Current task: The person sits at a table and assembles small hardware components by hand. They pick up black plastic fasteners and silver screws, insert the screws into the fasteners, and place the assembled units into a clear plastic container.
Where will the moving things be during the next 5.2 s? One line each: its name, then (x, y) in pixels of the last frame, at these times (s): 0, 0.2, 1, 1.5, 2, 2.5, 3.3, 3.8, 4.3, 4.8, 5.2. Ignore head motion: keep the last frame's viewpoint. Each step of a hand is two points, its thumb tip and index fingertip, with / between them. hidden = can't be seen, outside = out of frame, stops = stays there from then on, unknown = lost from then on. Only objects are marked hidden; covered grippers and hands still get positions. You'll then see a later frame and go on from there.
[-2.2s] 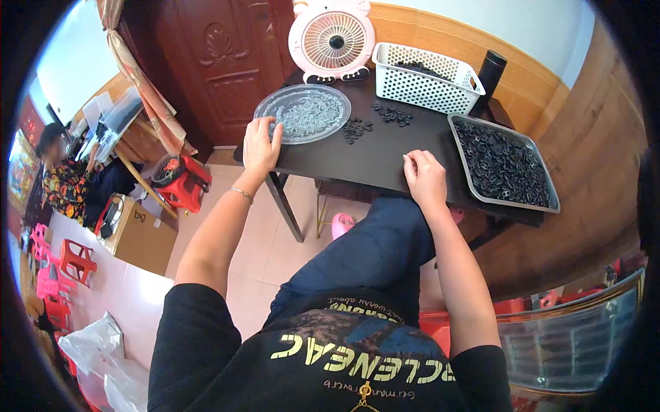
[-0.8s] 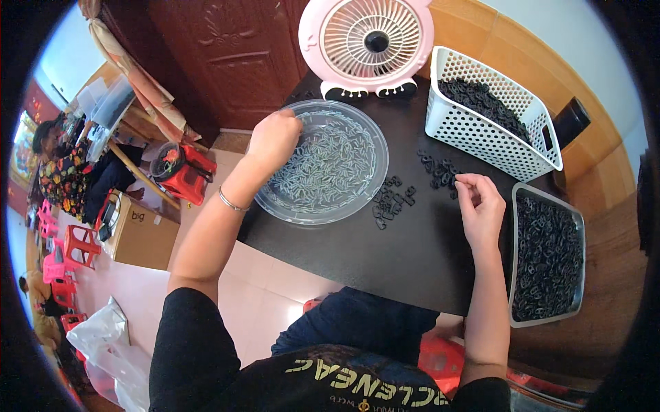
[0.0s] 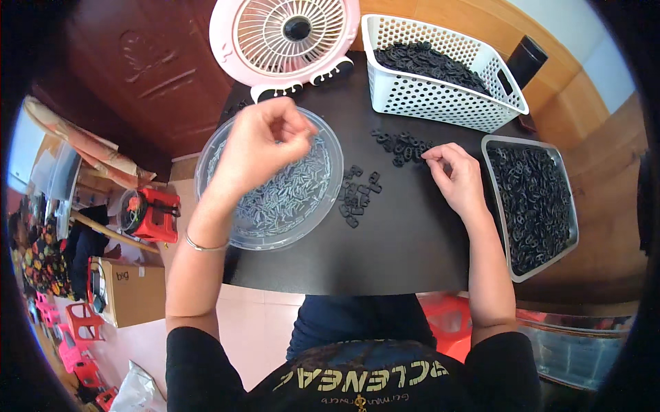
small black plastic fastener: hidden (424, 169) (393, 182) (400, 179) (395, 180) stops
small silver screw: hidden (376, 170) (388, 177) stops
left hand: (306, 136)/(300, 136) (372, 168)/(364, 160) (384, 181)/(385, 159) (384, 182)/(383, 154) (384, 185)/(382, 155) (383, 186)/(378, 148) (385, 176)/(386, 184) (385, 178)/(381, 177) (383, 173)/(381, 180) (384, 175)/(381, 181) (380, 178)/(379, 178)
right hand: (433, 163)/(430, 156) (427, 173)/(426, 166) (403, 178)/(394, 163) (405, 180)/(400, 158) (399, 186)/(397, 163) (398, 186)/(400, 166) (400, 181)/(406, 155) (400, 182)/(408, 156) (400, 181)/(407, 155) (397, 181)/(405, 157) (399, 182)/(403, 159)

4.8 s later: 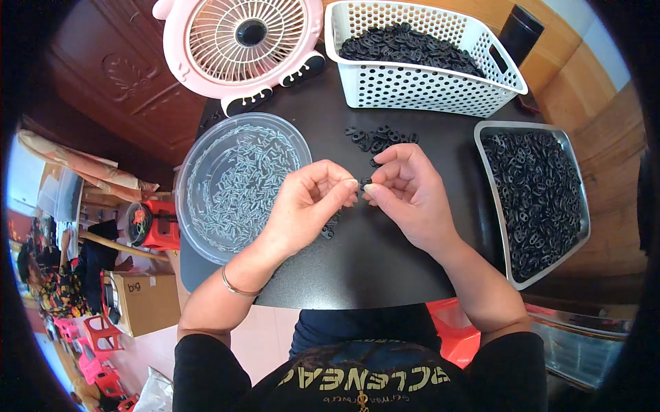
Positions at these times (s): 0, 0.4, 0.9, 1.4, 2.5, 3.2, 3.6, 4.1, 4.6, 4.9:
small black plastic fastener: (366, 184) (367, 184) (364, 180) (350, 196) (362, 184) stops
left hand: (354, 184)/(353, 189) (350, 187)/(350, 186) (360, 193)/(358, 182) (352, 206)/(352, 196) (357, 190)/(359, 181) (350, 192)/(353, 178) (348, 187)/(353, 170) stops
right hand: (371, 189)/(380, 160) (372, 190)/(378, 163) (370, 188)/(368, 164) (369, 201)/(356, 188) (376, 180)/(378, 174) (374, 183)/(373, 180) (373, 180)/(368, 173) (371, 181)/(367, 177) stops

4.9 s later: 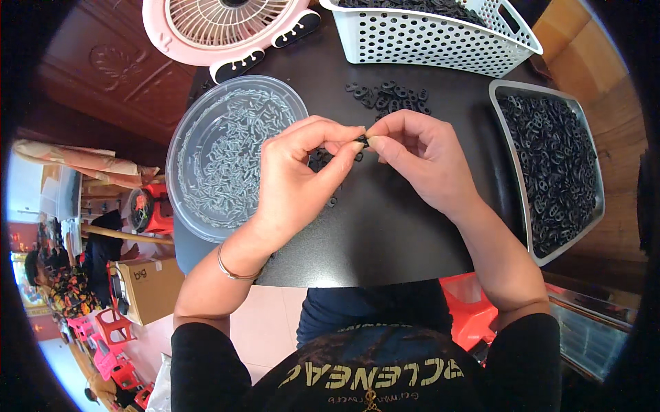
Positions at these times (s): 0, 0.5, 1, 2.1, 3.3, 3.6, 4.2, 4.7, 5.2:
small black plastic fastener: (362, 140) (362, 144) (364, 135) (456, 77) (403, 121) (402, 120) (395, 126) stops
black plastic fastener shell: hidden hidden hidden hidden (366, 115) (374, 128) (370, 128) (375, 127) (373, 121)
small silver screw: hidden hidden (371, 141) hidden (392, 121) (392, 123) stops
left hand: (350, 147)/(357, 132) (349, 152)/(355, 138) (346, 145)/(346, 140) (383, 112)/(388, 80) (353, 115)/(348, 113) (365, 128)/(368, 118) (371, 136)/(367, 120) (366, 127)/(371, 114) (371, 128)/(375, 103)
right hand: (376, 139)/(370, 138) (379, 143)/(376, 139) (381, 135)/(367, 124) (461, 77)/(452, 68) (405, 128)/(399, 110) (402, 132)/(398, 112) (398, 133)/(394, 116) stops

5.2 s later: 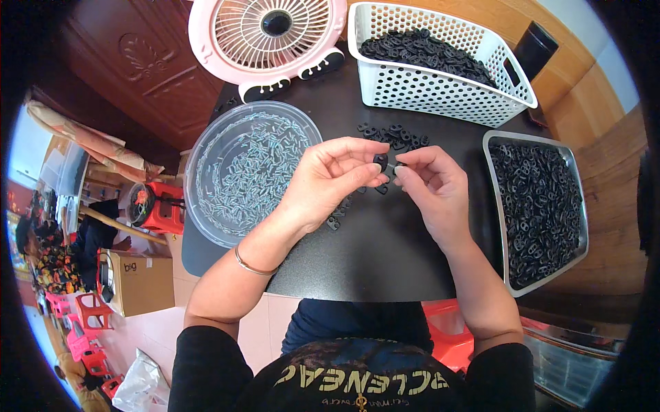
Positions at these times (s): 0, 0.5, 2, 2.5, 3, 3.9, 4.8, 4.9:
small black plastic fastener: (400, 166) (396, 166) (390, 173) (389, 180) stops
black plastic fastener shell: (381, 162) (387, 167) (388, 173) (387, 180) stops
left hand: (378, 167)/(384, 147) (381, 172)/(388, 154) (377, 167)/(379, 161) (379, 168)/(378, 167) (379, 170)/(378, 168) (377, 169)/(374, 153) stops
right hand: (399, 174)/(400, 161) (398, 174)/(400, 161) (384, 189)/(388, 156) (381, 194)/(389, 167) (379, 189)/(387, 163) (379, 190)/(387, 162) (383, 195)/(389, 168) (382, 196)/(386, 167)

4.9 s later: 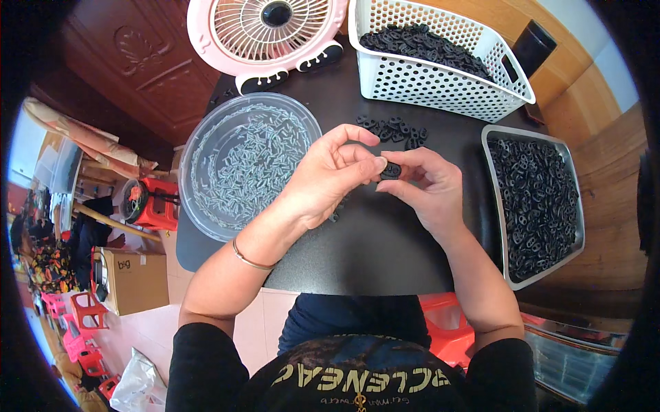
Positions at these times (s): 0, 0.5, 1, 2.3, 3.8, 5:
small black plastic fastener: (391, 171) (393, 169) (393, 167) (379, 183) stops
black plastic fastener shell: (390, 171) (391, 169) (392, 167) (379, 183) stops
left hand: (378, 159)/(376, 140) (378, 161)/(376, 143) (379, 158)/(376, 143) (226, 135)/(230, 132) (365, 160)/(370, 150) (364, 178)/(370, 141)
right hand: (382, 187)/(387, 158) (383, 182)/(389, 156) (382, 181)/(387, 152) (412, 147)/(412, 131) (389, 179)/(386, 172) (388, 175)/(383, 165)

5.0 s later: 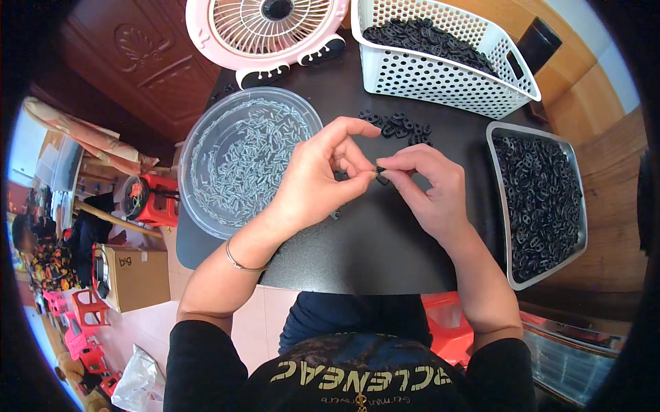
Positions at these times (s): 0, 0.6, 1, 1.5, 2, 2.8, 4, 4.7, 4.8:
small silver screw: (375, 171) (384, 161) (381, 158) (379, 161) (384, 165) (373, 150) (390, 164) (389, 156) (390, 157)
small black plastic fastener: (381, 169) (393, 156) (387, 161) (385, 163) (390, 162) (378, 158) (385, 162) (382, 155) (382, 155)
left hand: (368, 174)/(373, 137) (370, 165)/(369, 154) (376, 158)/(377, 172) (374, 162)/(374, 169) (374, 166)/(369, 159) (375, 156)/(370, 153) (379, 168)/(376, 160) (377, 159)/(376, 149) (377, 160)/(376, 150)
right hand: (392, 172)/(387, 162) (397, 162)/(392, 149) (398, 167)/(393, 157) (395, 167)/(390, 154) (393, 166)/(391, 157) (397, 163)/(398, 149) (396, 166)/(398, 162) (397, 161)/(395, 151) (396, 161)/(395, 152)

